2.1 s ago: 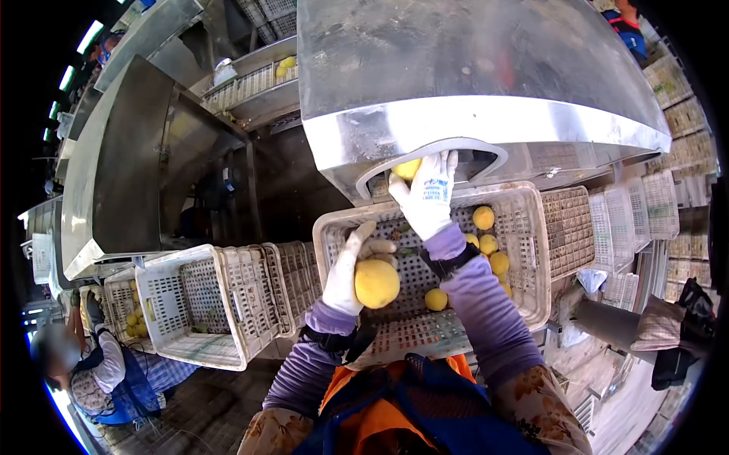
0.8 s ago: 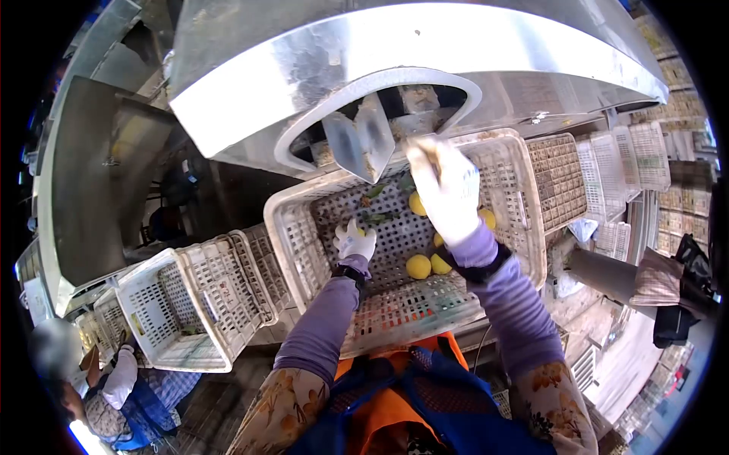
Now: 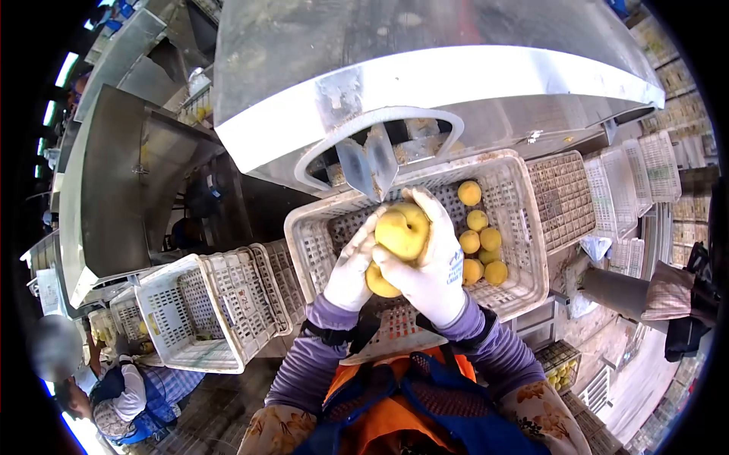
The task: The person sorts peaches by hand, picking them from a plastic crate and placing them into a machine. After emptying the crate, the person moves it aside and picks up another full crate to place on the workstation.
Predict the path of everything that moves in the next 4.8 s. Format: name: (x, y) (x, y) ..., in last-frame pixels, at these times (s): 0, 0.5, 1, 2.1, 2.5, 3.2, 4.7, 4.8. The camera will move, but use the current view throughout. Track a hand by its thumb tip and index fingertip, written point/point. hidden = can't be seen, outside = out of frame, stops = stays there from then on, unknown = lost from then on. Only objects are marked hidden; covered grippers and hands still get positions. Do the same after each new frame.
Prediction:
yellow peach: (402, 231) (359, 146) hidden hidden hidden hidden hidden hidden
yellow peach: (384, 279) (338, 243) (355, 214) hidden hidden hidden hidden hidden
yellow peach: (469, 192) (469, 192) (469, 192) (448, 198) (397, 195) hidden hidden hidden
yellow peach: hidden hidden hidden (417, 234) (332, 226) (332, 234) hidden hidden
left hand: (364, 249)/(383, 209) (308, 221)/(336, 210) (303, 205)/(348, 180) (426, 234)/(415, 222) (301, 226)/(341, 201) (283, 217)/(340, 202) (309, 234)/(360, 213) (302, 232)/(356, 212)
right hand: (382, 255)/(418, 188) (343, 157)/(366, 118) (344, 239)/(355, 175) (444, 208)/(453, 189) (377, 212)/(410, 154) (327, 244)/(349, 167) (395, 267)/(422, 207) (391, 267)/(420, 203)

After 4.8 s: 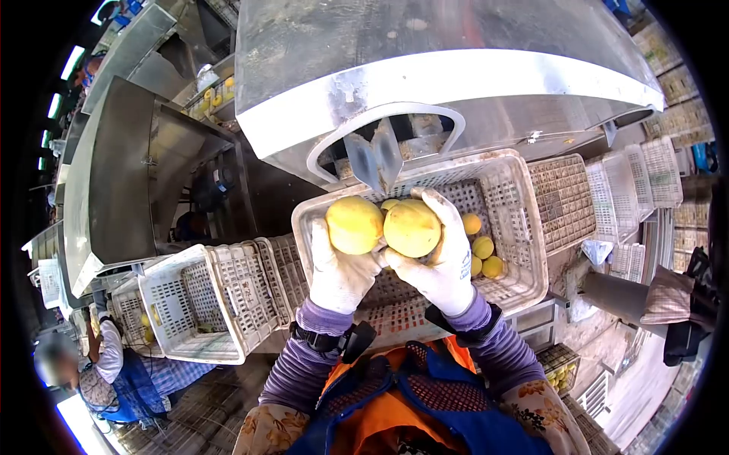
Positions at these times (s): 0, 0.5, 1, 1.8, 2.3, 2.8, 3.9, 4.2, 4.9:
yellow peach: (412, 229) (370, 156) hidden hidden hidden hidden hidden hidden hidden
yellow peach: (354, 225) (331, 232) (377, 187) hidden hidden hidden hidden hidden hidden
yellow peach: hidden hidden hidden (382, 213) (405, 220) (365, 144) hidden hidden hidden
greenish-yellow peach: hidden hidden hidden (375, 246) (361, 223) (345, 219) hidden hidden hidden
yellow peach: hidden hidden hidden (401, 246) (401, 246) (401, 246) (396, 241) (401, 238) (370, 160)
yellow peach: hidden hidden hidden hidden hidden (351, 268) (374, 248) (350, 235) (336, 232)
left hand: (312, 217)/(363, 201) (295, 217)/(336, 210) (297, 218)/(338, 184) (365, 232)/(372, 236) (338, 209)/(356, 195) (313, 205)/(352, 201) (362, 236)/(370, 237) (333, 223)/(350, 207) (301, 220)/(331, 203)
right hand: (395, 254)/(424, 192) (355, 167)/(386, 129) (359, 205)/(394, 150) (379, 212)/(389, 198) (385, 243)/(422, 182) (341, 150)/(373, 118) (392, 256)/(398, 222) (380, 267)/(422, 205) (353, 176)/(389, 135)

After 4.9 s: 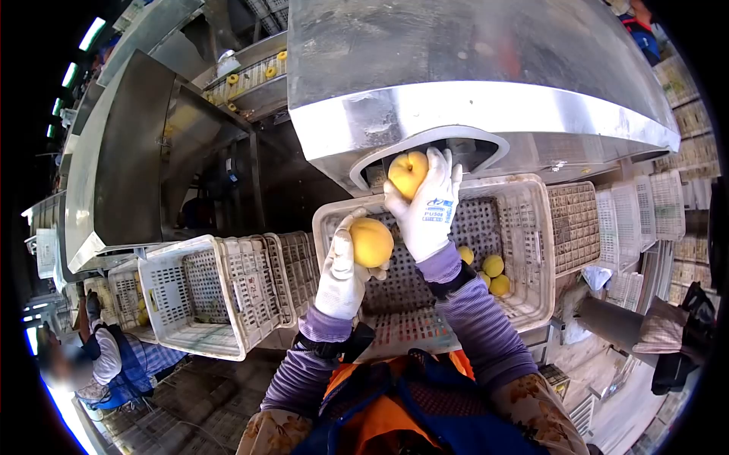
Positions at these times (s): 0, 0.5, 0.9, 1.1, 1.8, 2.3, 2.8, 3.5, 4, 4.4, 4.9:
yellow peach: (370, 242) (400, 228) hidden hidden hidden hidden hidden hidden hidden hidden hidden
yellow peach: (493, 265) (493, 265) (495, 262) (495, 260) (498, 255) (485, 271) (409, 185) hidden hidden hidden hidden
yellow peach: (483, 280) (483, 280) (483, 280) (483, 280) (487, 283) (467, 302) (375, 282) (396, 272) (407, 166) hidden hidden
yellow peach: hidden hidden hidden hidden hidden hidden hidden hidden hidden (470, 273) (447, 254)
yellow peach: hidden hidden hidden hidden hidden hidden hidden hidden hidden (429, 260) (412, 257)
left hand: (339, 227)/(365, 211) (357, 209)/(379, 186) (437, 267)/(421, 244) (459, 283)/(451, 254) (472, 294)/(484, 282) (460, 268)/(470, 257) (356, 238)/(374, 229) (361, 243)/(390, 228) (366, 226)/(374, 215) (433, 277)/(427, 248) (394, 245)/(418, 245)
right hand: (388, 186)/(431, 150) (379, 247)/(412, 190) (470, 214)/(478, 199) (469, 251)/(473, 232) (494, 268)/(500, 248) (462, 288)/(490, 250) (393, 193)/(428, 159) (381, 276)/(407, 224) (386, 168)/(421, 138) (464, 237)/(481, 219) (437, 275)/(446, 236)

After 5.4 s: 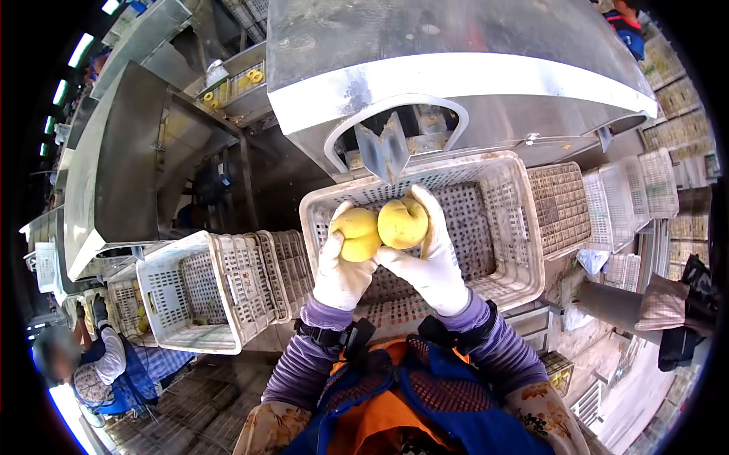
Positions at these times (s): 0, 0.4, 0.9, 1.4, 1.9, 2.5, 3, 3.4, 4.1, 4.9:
dirty beige plastic crate: (421, 242) (421, 242) (421, 242) (421, 242) (446, 251) (590, 347) (537, 404) (519, 392) (569, 313) (535, 219)
white plastic crate with red lettering: (203, 291) (203, 291) (203, 291) (203, 291) (222, 298) (517, 334) (665, 264) (655, 219) (634, 246) (634, 246)
yellow peach: (402, 223) (379, 149) hidden hidden hidden hidden hidden hidden hidden hidden
yellow peach: (355, 233) (346, 224) (354, 203) hidden hidden hidden hidden hidden hidden hidden
left hand: (335, 230)/(348, 200) (324, 214)/(339, 201) (320, 197)/(347, 186) (240, 249)/(214, 246) (201, 306)/(198, 298) (571, 357)/(551, 328) (708, 264)/(707, 260) (688, 215)/(689, 212) (598, 296)/(589, 297) (615, 236)/(607, 244)
right hand: (384, 258)/(406, 193) (366, 162)/(394, 126) (355, 207)/(399, 148) (363, 136)/(393, 109) (551, 278)/(553, 275) (612, 396)/(615, 395) (559, 443)/(561, 443) (556, 440)/(556, 440) (636, 385)/(636, 386) (526, 445)/(522, 442)

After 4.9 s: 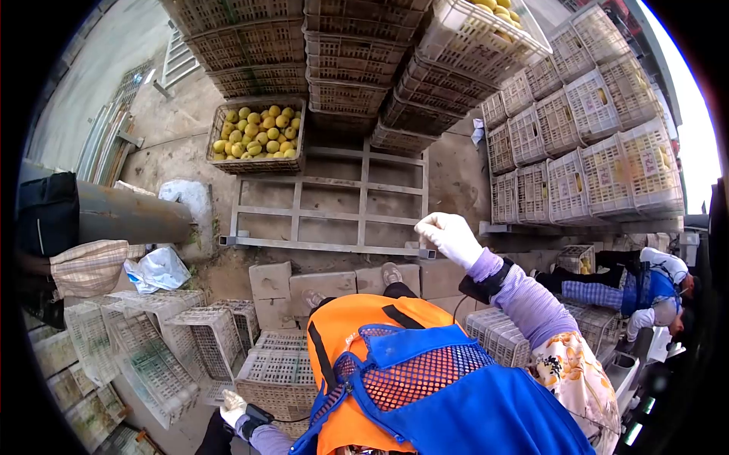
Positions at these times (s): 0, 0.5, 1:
left hand: (219, 402)/(222, 389) (260, 410)/(262, 403) unknown
right hand: (419, 229)/(419, 231) (523, 72)/(545, 53) unknown

